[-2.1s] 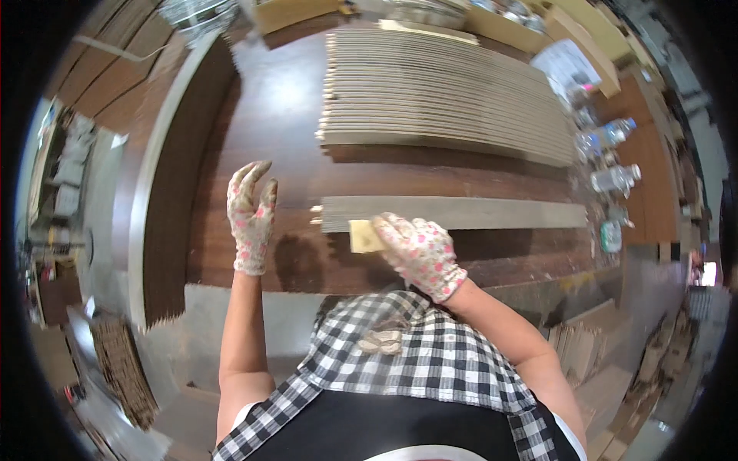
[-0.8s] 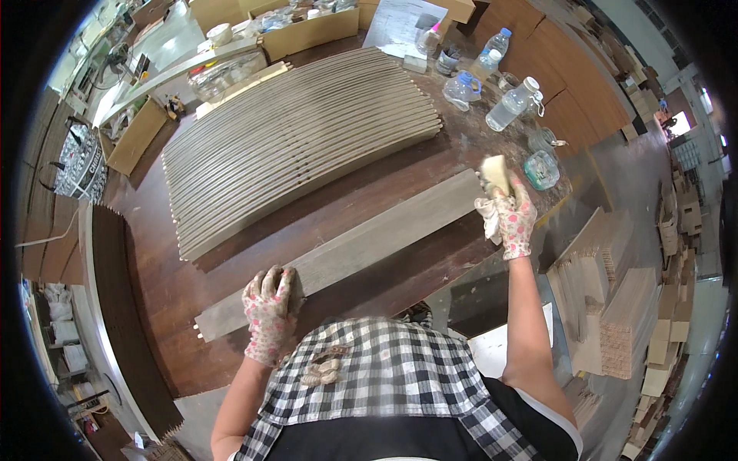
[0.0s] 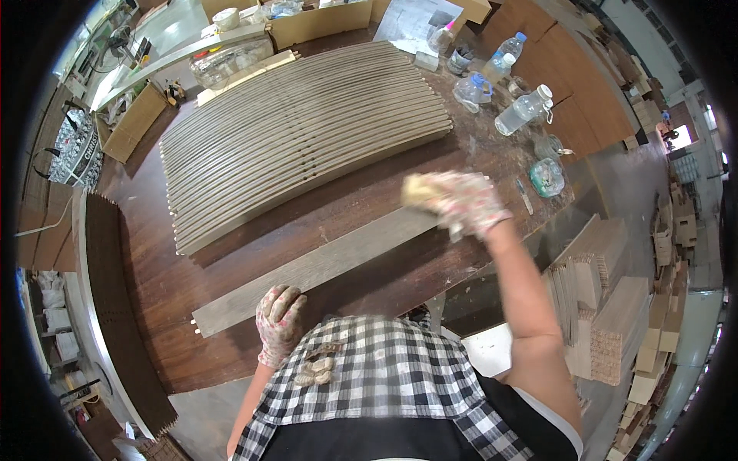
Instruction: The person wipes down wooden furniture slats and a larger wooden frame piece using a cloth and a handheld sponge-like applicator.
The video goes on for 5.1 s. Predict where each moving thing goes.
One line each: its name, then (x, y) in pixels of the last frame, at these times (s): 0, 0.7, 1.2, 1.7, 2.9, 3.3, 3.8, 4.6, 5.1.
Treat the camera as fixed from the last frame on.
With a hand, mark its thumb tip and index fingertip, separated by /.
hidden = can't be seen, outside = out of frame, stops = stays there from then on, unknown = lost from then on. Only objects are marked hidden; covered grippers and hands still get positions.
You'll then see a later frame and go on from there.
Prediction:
yellow sponge block with white cloth: (420, 191) (232, 266) (202, 270) (187, 257) (488, 136) (398, 148) (389, 153) (383, 140) (342, 174)
gray wooden slat with dowels: (344, 252) (314, 265) (314, 266) (269, 298) (194, 296) (83, 308) (89, 306) (96, 333) (96, 332)
left hand: (300, 309)/(304, 297) (290, 322)/(291, 313) (305, 318)/(304, 306) (234, 337)/(233, 329) (214, 317)/(186, 296) (108, 341)/(95, 341) (115, 334)/(102, 335) stops
right hand: (440, 203)/(433, 179) (251, 285)/(248, 250) (214, 281)/(202, 254) (200, 269)/(184, 245) (489, 149)/(505, 135) (401, 164)/(415, 141) (390, 169)/(404, 145) (382, 160)/(398, 136) (345, 200)/(355, 167)

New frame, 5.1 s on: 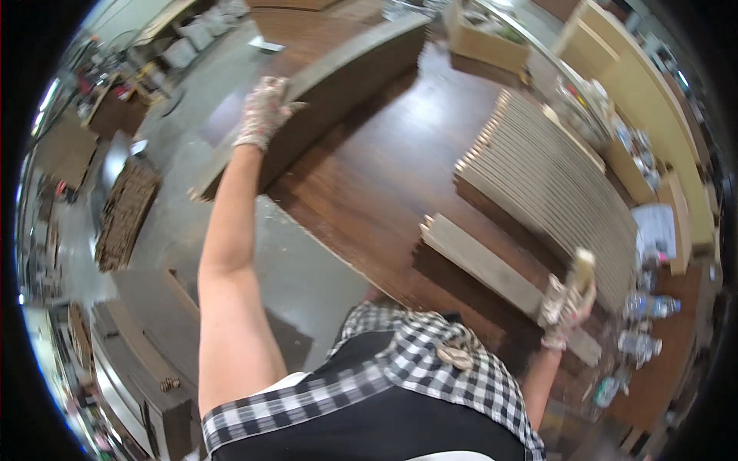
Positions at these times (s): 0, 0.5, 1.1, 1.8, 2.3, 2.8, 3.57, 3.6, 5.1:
yellow sponge block with white cloth: (581, 272) (438, 246) (600, 370) (617, 346) (607, 355) (601, 323) (590, 294) (580, 285) (558, 267)
gray wooden slat with dowels: (307, 78) (324, 73) stops
gray wooden slat with dowels: (510, 285) (510, 285) (518, 301) (522, 304) (524, 300) (520, 294) (513, 301) (509, 299) (506, 284)
left hand: (303, 105)/(286, 84) (402, 173)/(410, 160) (464, 276)/(494, 252) (465, 271)/(493, 256) (478, 276)/(498, 270) (472, 287)/(501, 272) (472, 284)/(500, 262) (472, 286)/(501, 263) (499, 292)/(514, 276)
right hand: (570, 286)/(586, 277) (443, 271)/(455, 243) (590, 371)/(605, 377) (612, 348)/(623, 352) (602, 356)/(608, 358) (588, 330)/(605, 330) (581, 302)/(602, 298) (569, 295)/(590, 288) (551, 284)/(568, 267)

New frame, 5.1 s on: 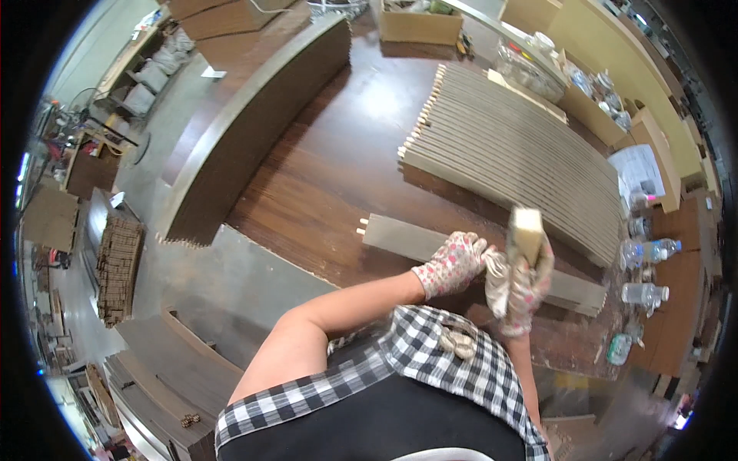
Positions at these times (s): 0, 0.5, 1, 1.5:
yellow sponge block with white cloth: (526, 235) (496, 228) (448, 220) (442, 233)
gray wooden slat with dowels: (485, 260) (300, 101) (248, 81) (255, 83)
left hand: (473, 272)/(486, 252) (258, 170)/(236, 135) (217, 143)/(198, 128) (228, 143)/(211, 128)
right hand: (520, 255)/(539, 232) (496, 250)/(510, 221) (449, 239)/(461, 213) (443, 252)/(458, 224)

